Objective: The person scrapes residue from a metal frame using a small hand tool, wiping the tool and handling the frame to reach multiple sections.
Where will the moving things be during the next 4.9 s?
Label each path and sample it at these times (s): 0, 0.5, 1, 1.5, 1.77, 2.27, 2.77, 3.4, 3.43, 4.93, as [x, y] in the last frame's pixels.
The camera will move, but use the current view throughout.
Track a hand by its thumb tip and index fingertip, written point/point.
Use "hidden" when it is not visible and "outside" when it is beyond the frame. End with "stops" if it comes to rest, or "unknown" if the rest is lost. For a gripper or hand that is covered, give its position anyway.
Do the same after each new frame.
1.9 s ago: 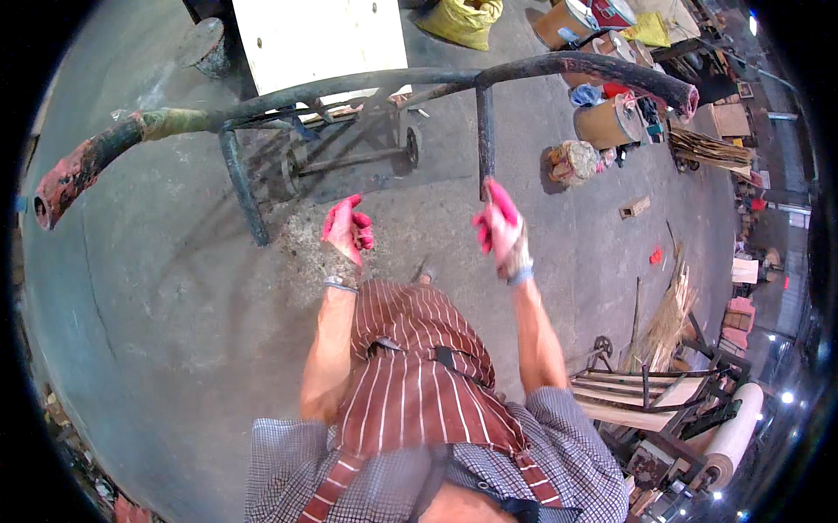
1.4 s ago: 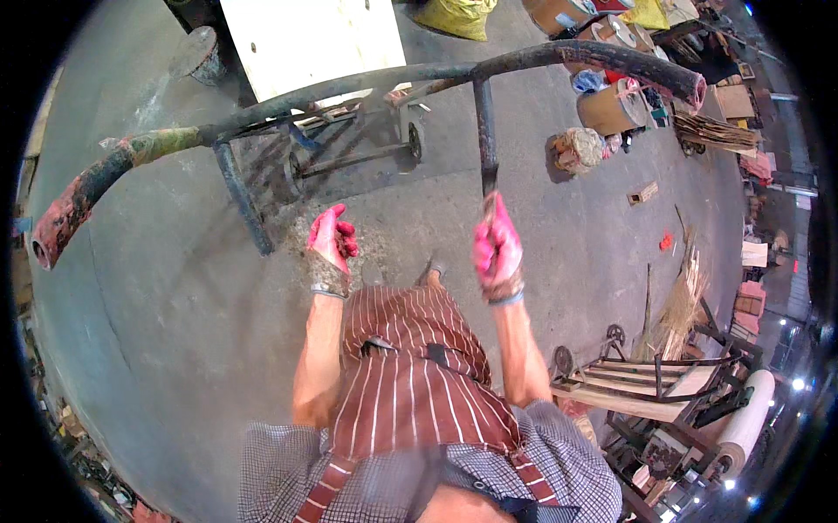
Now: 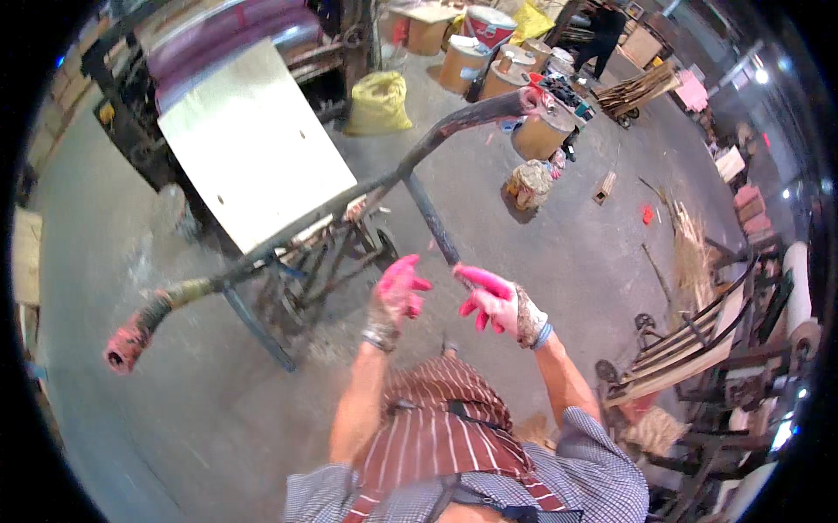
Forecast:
metal hand scraper: [463, 277] [472, 250] [535, 138] [485, 151] [496, 146] [483, 138] [471, 132] [477, 114] [474, 101] [470, 139]
left hand: [407, 267]/[417, 261] [428, 212]/[445, 221] [404, 115]/[461, 127] [416, 114]/[458, 117] [414, 114]/[457, 117] [415, 120]/[454, 111] [424, 124]/[456, 121] [426, 125]/[454, 120] [425, 125]/[454, 120] [416, 134]/[443, 132]
right hand: [478, 297]/[465, 270] [496, 282]/[481, 250] [574, 193]/[573, 170] [521, 181]/[516, 172] [531, 173]/[526, 165] [459, 131]/[459, 127] [501, 144]/[502, 135] [495, 111]/[497, 112] [490, 103]/[494, 104] [500, 157]/[488, 144]

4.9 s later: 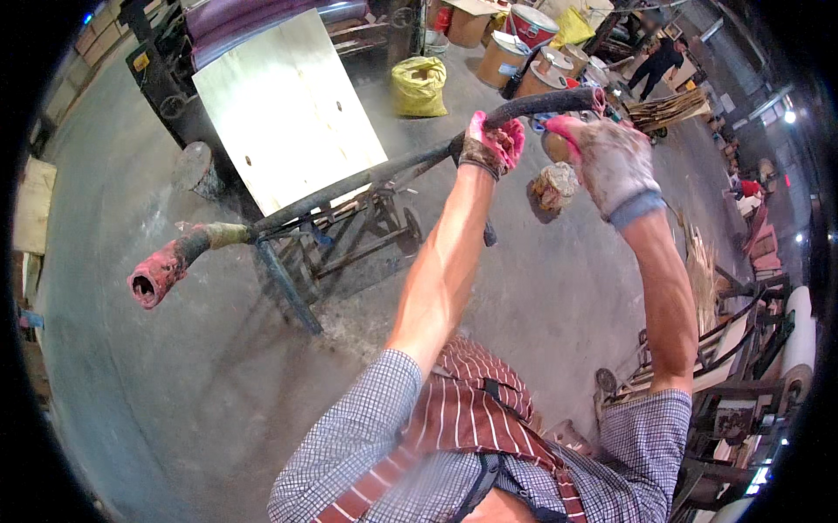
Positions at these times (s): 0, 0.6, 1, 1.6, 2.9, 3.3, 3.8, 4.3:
metal hand scraper: [543, 124] [529, 139] [521, 137] [585, 124] [610, 104] [583, 85] [585, 79] [580, 71]
lump of pinkish-brown residue: [501, 139] [478, 141] [451, 145] [474, 136] [554, 134] [542, 135] [538, 132] [543, 125]
left hand: [476, 114]/[504, 116] [455, 111]/[493, 120] [430, 114]/[467, 117] [452, 93]/[485, 102] [524, 89]/[562, 105] [504, 93]/[548, 102] [508, 87]/[545, 98] [509, 88]/[552, 95]
right hand: [569, 145]/[559, 132] [559, 156]/[552, 147] [539, 151]/[531, 146] [602, 155]/[600, 144] [644, 130]/[626, 107] [615, 91]/[591, 77] [617, 69]/[590, 62] [613, 56]/[585, 53]

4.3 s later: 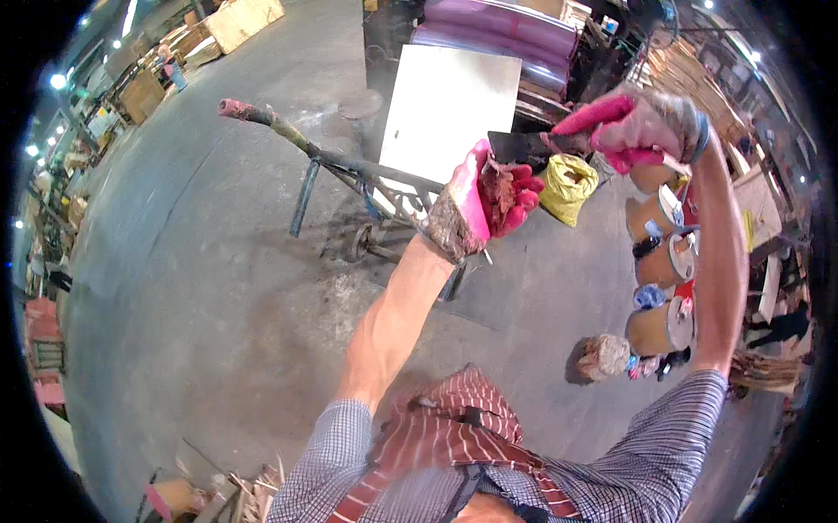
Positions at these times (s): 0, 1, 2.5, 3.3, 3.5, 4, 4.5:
metal hand scraper: [545, 145] [509, 194] [536, 209] [525, 201] [524, 202] [537, 193] [520, 200]
lump of pinkish-brown residue: [498, 191] [449, 145] hidden hidden hidden hidden hidden
left hand: [475, 140]/[527, 171] [414, 122]/[428, 113] [399, 92]/[435, 120] [509, 97]/[519, 129] [523, 97]/[534, 133] [556, 101]/[570, 153] [535, 94]/[556, 144]
right hand: [598, 142]/[571, 134] [536, 221]/[526, 198] [565, 246]/[552, 218] [540, 253]/[544, 217] [514, 266]/[539, 222] [507, 284]/[531, 260] [487, 277]/[514, 242]

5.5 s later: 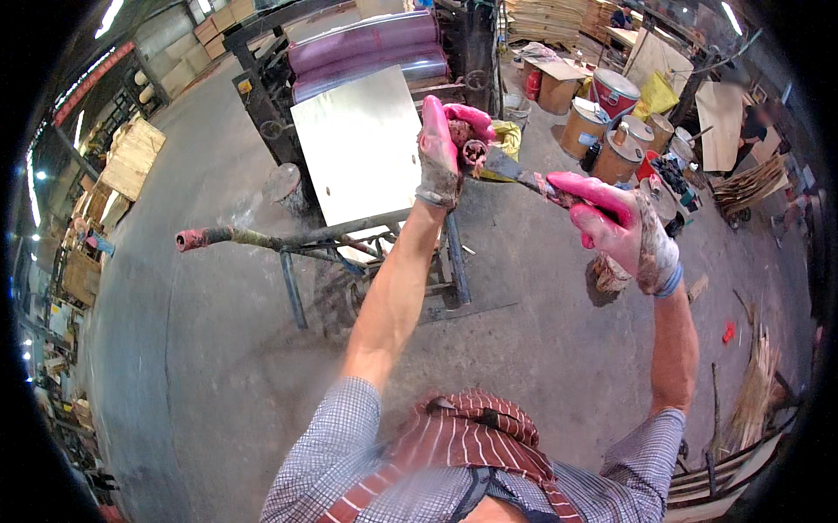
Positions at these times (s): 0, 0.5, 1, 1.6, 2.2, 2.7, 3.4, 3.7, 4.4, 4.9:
metal hand scraper: [534, 182] [518, 174] [504, 188] [546, 163] [516, 163] [519, 166] [530, 199] [506, 238] [490, 162] [536, 200]
left hand: [427, 100]/[479, 116] [418, 108]/[483, 121] [479, 135]/[481, 108] [440, 102]/[469, 122] [425, 135]/[461, 129] [479, 139]/[464, 132] [418, 161]/[429, 152] [435, 207]/[436, 201] [469, 171]/[445, 139] [479, 167]/[470, 150]
right hand: [581, 213]/[561, 182] [556, 194]/[542, 176] [519, 226]/[520, 198] [581, 237]/[585, 212] [561, 198]/[542, 165] [546, 201]/[541, 170] [548, 245]/[546, 213] [538, 274]/[536, 248] [529, 187]/[511, 157] [543, 211]/[532, 190]

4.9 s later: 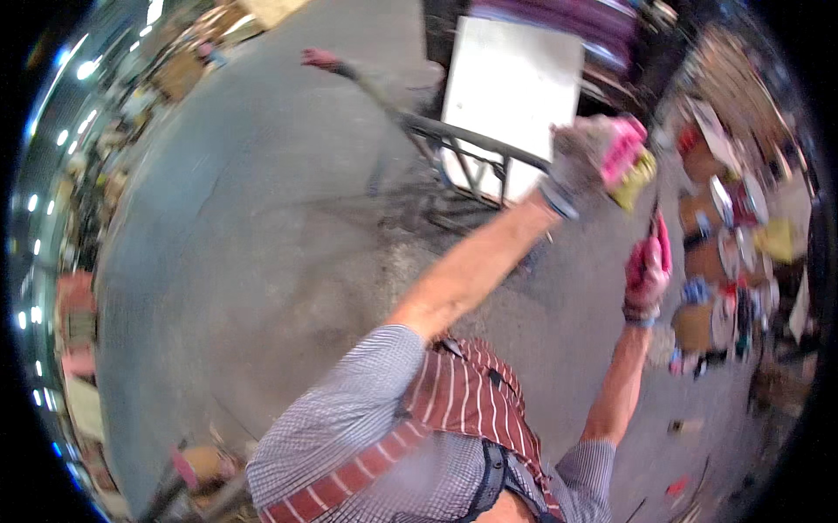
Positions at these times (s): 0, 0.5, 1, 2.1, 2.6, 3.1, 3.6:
metal hand scraper: [653, 222] [596, 288] [539, 261] [561, 219] [551, 239] [566, 230] [572, 219]
left hand: [635, 153]/[637, 134] [504, 159]/[511, 175] [509, 240]/[514, 267] [517, 246]/[525, 268] [534, 263]/[535, 277] [521, 272]/[526, 289] [484, 249]/[494, 264]
right hand: [655, 236]/[655, 213] [596, 312]/[600, 298] [543, 278]/[543, 270] [565, 236]/[561, 230] [544, 270]/[556, 257] [559, 261]/[566, 249] [565, 241]/[573, 235]

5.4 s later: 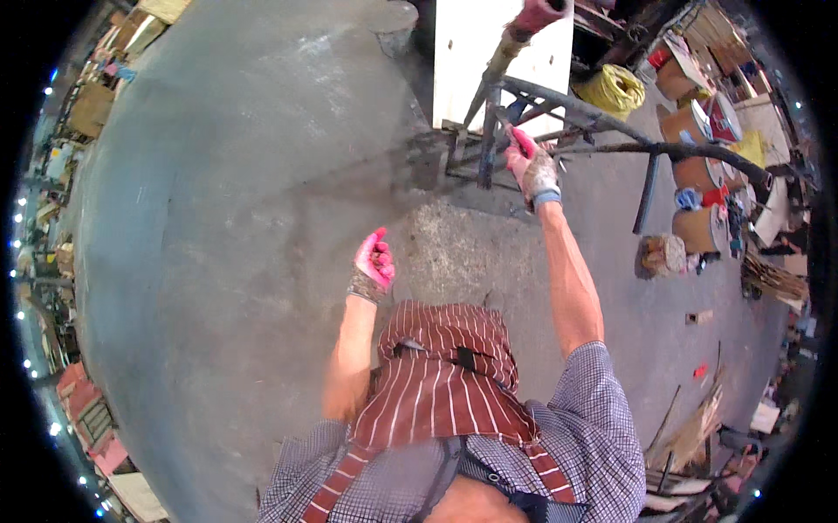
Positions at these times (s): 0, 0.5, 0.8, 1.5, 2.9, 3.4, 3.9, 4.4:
metal hand scraper: [507, 127] [503, 215] [524, 260] [549, 301] [669, 347] [631, 385] stops
lump of pinkish-brown residue: [377, 259] [381, 235] [376, 238] [440, 232] hidden hidden hidden hidden
left hand: [374, 234]/[382, 229] [380, 213]/[388, 211] [374, 214]/[381, 210] [442, 208]/[450, 208] [707, 347]/[711, 344] [654, 363]/[656, 355] [706, 355]/[707, 345] [705, 340]/[703, 330]
right hand: [512, 154]/[514, 140] [508, 227]/[512, 219] [521, 264]/[522, 261] [549, 308]/[547, 304] [663, 335]/[661, 351] [632, 371]/[622, 384] [621, 371]/[617, 381] [621, 377]/[621, 386]

